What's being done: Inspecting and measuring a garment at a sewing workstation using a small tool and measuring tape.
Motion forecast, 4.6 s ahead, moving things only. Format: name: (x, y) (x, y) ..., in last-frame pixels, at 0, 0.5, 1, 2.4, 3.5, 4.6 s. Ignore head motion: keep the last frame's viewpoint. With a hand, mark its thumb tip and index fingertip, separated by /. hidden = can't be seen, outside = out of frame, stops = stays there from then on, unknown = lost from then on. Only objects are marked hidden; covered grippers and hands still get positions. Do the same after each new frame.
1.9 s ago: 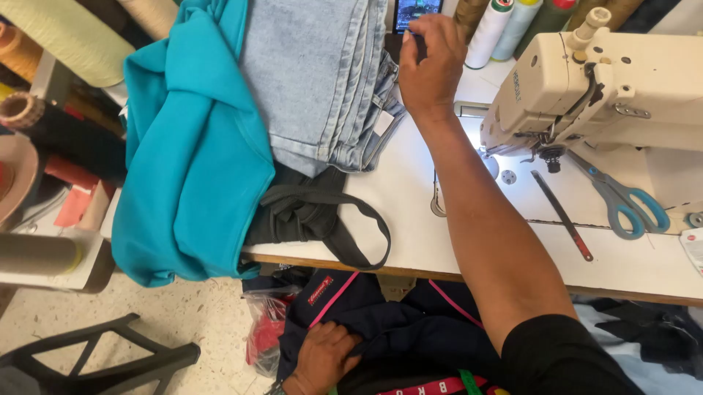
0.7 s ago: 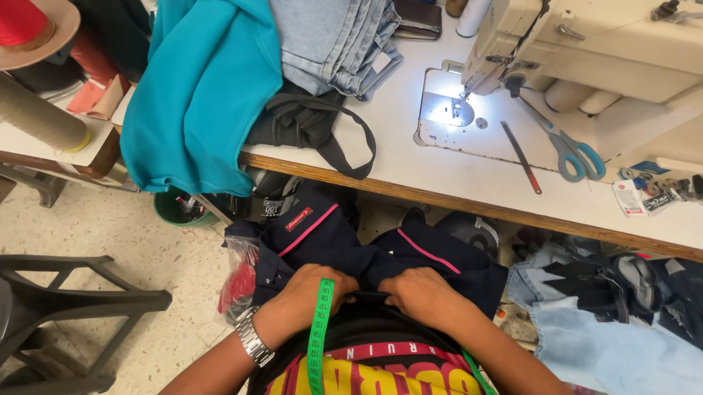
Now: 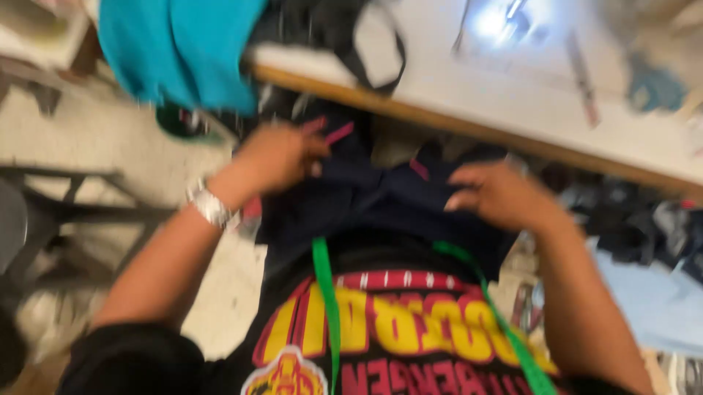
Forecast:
navy garment with pink trim: (379, 192) (376, 191) (374, 190) (387, 157) (355, 172) (345, 179)
left hand: (317, 170)/(327, 158) (319, 160)/(308, 164) (305, 163)/(300, 145) (352, 112)/(359, 104) (343, 197)/(338, 184) (316, 212)/(321, 190)
right hand: (449, 201)/(448, 184) (461, 191)/(461, 185) (454, 184)/(458, 177) (320, 231)/(293, 221) (359, 205)/(358, 192) (345, 265)/(340, 241)

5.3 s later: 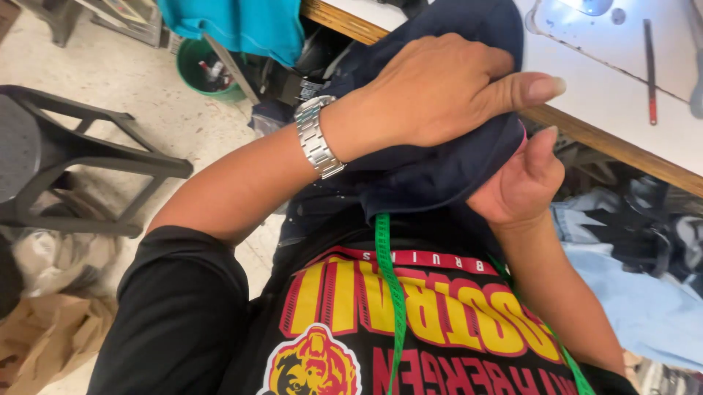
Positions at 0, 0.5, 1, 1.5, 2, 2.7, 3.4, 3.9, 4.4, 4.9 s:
navy garment with pink trim: (450, 148) (432, 127) (430, 130) (401, 112) (374, 99) (375, 121) (409, 119) (397, 122) stops
thin metal blade with red end: (650, 71) (650, 71) (650, 71) (650, 71) hidden hidden hidden (432, 168) (411, 171) (409, 179)
left hand: (551, 87)/(471, 112) (437, 161)/(433, 111) (414, 217)/(419, 212) (365, 166)/(373, 139) (378, 143)/(364, 150) (371, 153)/(377, 166) (384, 152)/(392, 163) (381, 157)/(387, 170) (383, 162)/(391, 173) (376, 164)/(385, 177)
right hand: (550, 131)/(467, 83) (577, 144)/(527, 103) (580, 138)/(542, 99) (517, 116)/(451, 97) (391, 111)/(381, 122) (396, 139)/(394, 140) unknown

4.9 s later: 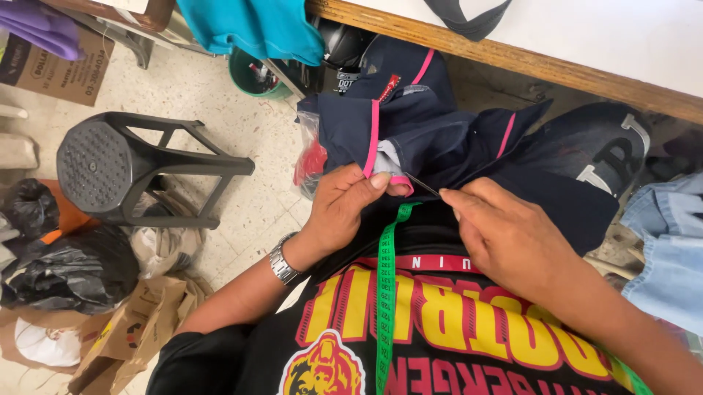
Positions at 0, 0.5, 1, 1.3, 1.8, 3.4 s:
navy garment with pink trim: (412, 126) (413, 129) (416, 133) (417, 134) (440, 142) (426, 140)
thin metal blade with red end: (428, 189) (426, 190) (422, 188) (427, 192) (426, 192) outside
left hand: (388, 178)/(401, 188) (377, 174)/(398, 183) (382, 182)/(407, 190) (376, 182)/(404, 191) (378, 187)/(401, 192) (378, 160)/(374, 182)
right hand: (464, 216)/(441, 190) (463, 219)/(441, 193) (457, 212)/(434, 188) (461, 220)/(439, 195) (466, 221)/(438, 200) outside

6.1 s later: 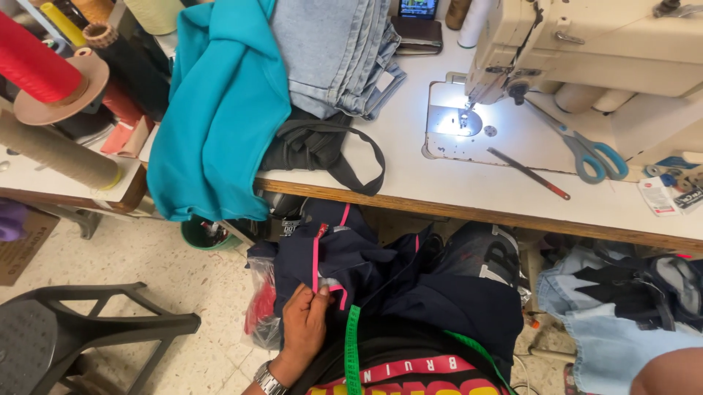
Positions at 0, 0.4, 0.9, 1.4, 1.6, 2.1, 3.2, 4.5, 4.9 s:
navy garment with pink trim: (357, 269) (363, 268) (372, 273) stops
left hand: (323, 288)/(326, 306) (325, 290)/(330, 296) (331, 291)/(336, 295) (332, 290)/(337, 288) (332, 291)/(336, 293) stops
right hand: (671, 330)/(685, 358) (431, 278)/(437, 277) (421, 247)/(425, 263) (411, 252)/(414, 261) stops

